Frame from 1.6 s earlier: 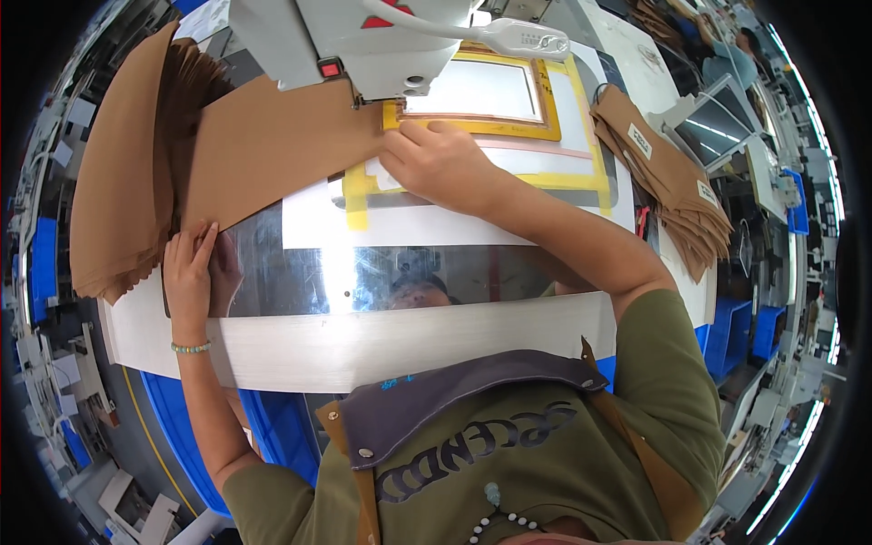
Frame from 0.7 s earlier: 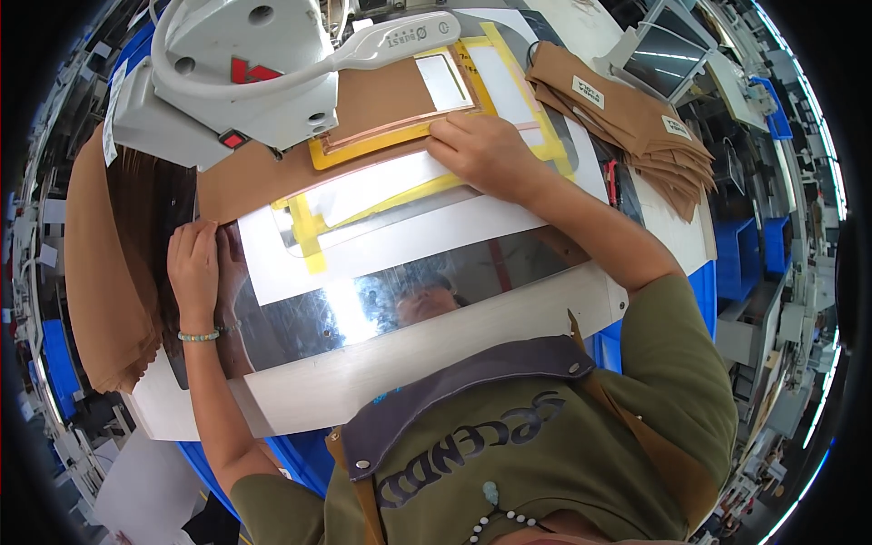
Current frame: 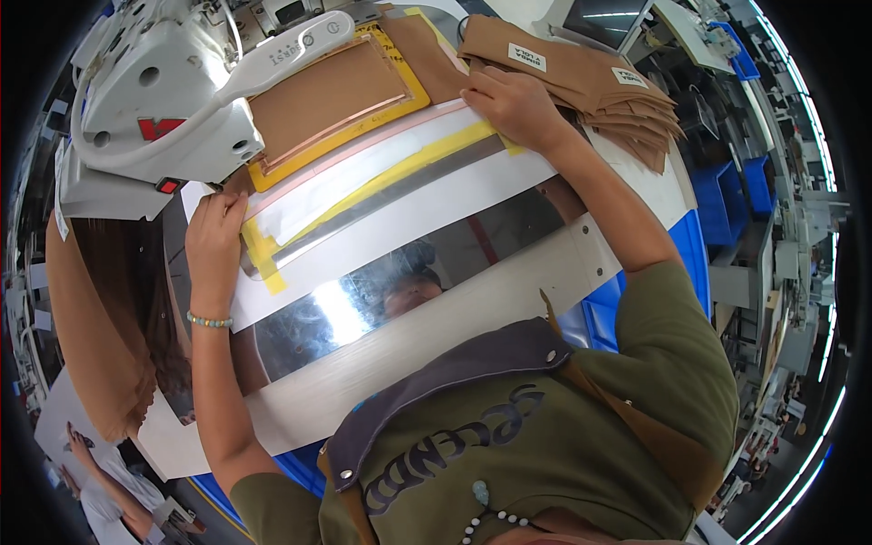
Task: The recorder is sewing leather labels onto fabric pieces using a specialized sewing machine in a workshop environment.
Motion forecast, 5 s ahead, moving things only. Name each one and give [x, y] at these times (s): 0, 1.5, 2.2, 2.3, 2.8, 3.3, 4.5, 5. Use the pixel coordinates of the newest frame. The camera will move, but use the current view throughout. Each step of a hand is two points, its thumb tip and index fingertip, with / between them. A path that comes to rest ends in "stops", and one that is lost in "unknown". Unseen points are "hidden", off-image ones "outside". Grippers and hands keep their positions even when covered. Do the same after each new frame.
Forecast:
left hand: [235, 215]/[240, 196] [246, 233]/[240, 207] [241, 234]/[237, 203] [242, 234]/[237, 203] [240, 236]/[239, 205] [241, 233]/[239, 200] [238, 234]/[237, 201] [223, 244]/[212, 211]
right hand: [480, 104]/[475, 99] [420, 33]/[415, 24] [460, 60]/[451, 42] [427, 36]/[426, 16] [434, 13]/[432, 4] [476, 119]/[464, 94] [477, 111]/[461, 98] [487, 118]/[471, 91]

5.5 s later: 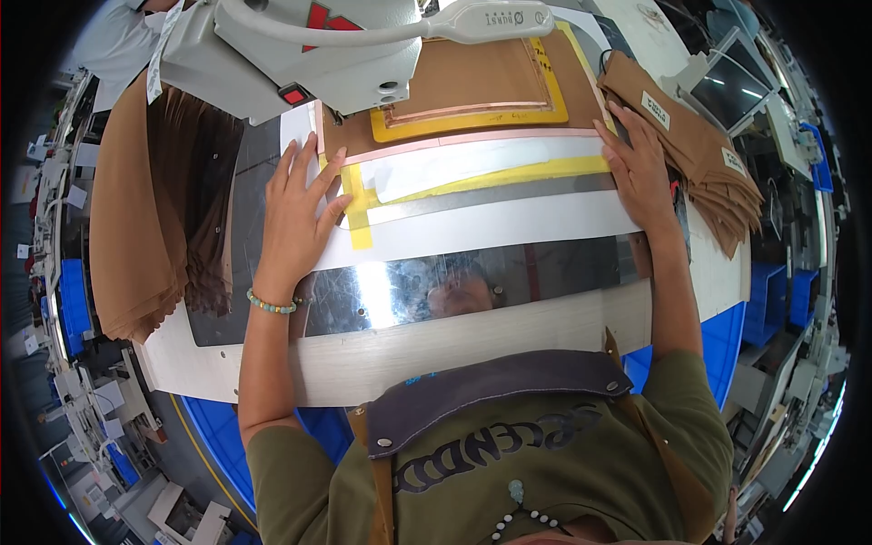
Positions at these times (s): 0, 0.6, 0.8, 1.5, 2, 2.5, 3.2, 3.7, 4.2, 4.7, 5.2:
small brown fabric piece with white label: hidden hidden hidden hidden hidden hidden hidden [660, 66] [447, 86] stops
left hand: [347, 197]/[343, 153] [332, 198]/[330, 155] [325, 195]/[324, 151] [324, 195]/[324, 151] [325, 193]/[324, 151] [323, 193]/[322, 152] [320, 195]/[319, 154] [285, 191]/[277, 149] [350, 115]/[345, 101] [362, 115]/[376, 92] [364, 96]/[383, 74]
right hand: [609, 149]/[599, 123] [602, 148]/[600, 121] [597, 150]/[590, 131] [595, 145]/[586, 123] [591, 140]/[582, 123] [602, 150]/[592, 132] [617, 137]/[606, 120] [668, 76]/[670, 78] [464, 78]/[448, 74] [430, 117]/[395, 110] [419, 127]/[386, 126]

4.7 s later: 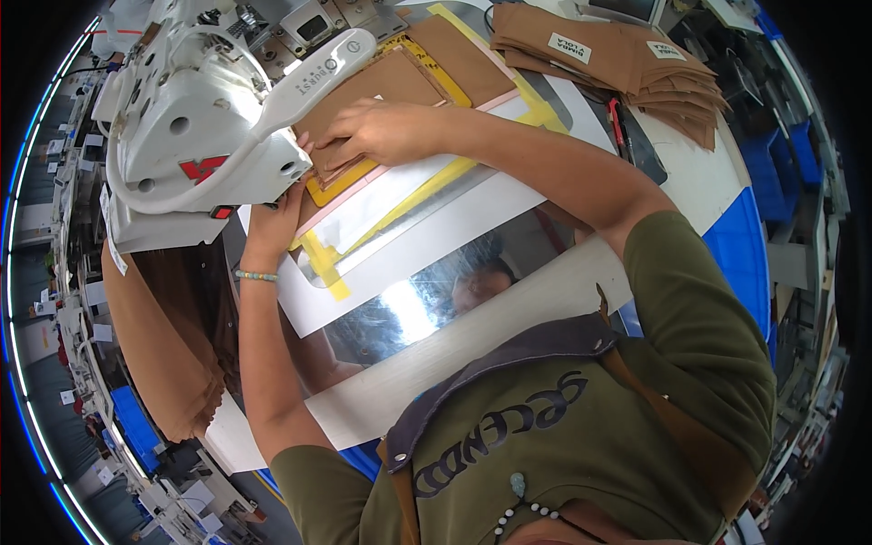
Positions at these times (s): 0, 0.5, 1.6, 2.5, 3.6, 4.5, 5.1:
large plain brown fabric panel: [392, 108] [392, 108] [392, 108] [402, 155] [404, 166] [401, 168] [394, 168]
small brown fabric piece with white label: [373, 114] [368, 117] [364, 114] [379, 155] [401, 170] stops
left hand: [304, 179]/[307, 154] [297, 163]/[303, 137] [281, 180]/[277, 153] [258, 207]/[254, 194] [371, 213]/[371, 174] [405, 202]/[401, 157] [415, 191]/[402, 154]
right hand: [360, 154]/[328, 163] [355, 167]/[327, 180] [350, 160]/[324, 177] [347, 162]/[323, 169] [458, 134]/[432, 114] [459, 136]/[442, 112] [453, 139]/[440, 115]

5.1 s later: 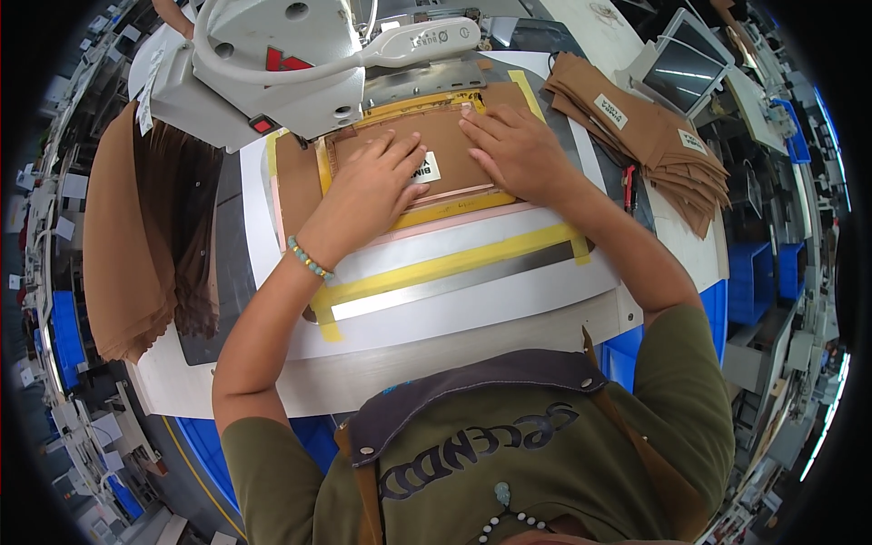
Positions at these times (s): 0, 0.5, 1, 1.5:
large plain brown fabric panel: [409, 161] [371, 170] [333, 183] [309, 192]
small brown fabric piece with white label: [410, 162] [369, 170] [331, 183] [305, 194]
right hand: [472, 154]/[469, 128] [429, 159]/[426, 136] [391, 170]/[384, 144] [366, 181]/[360, 153]

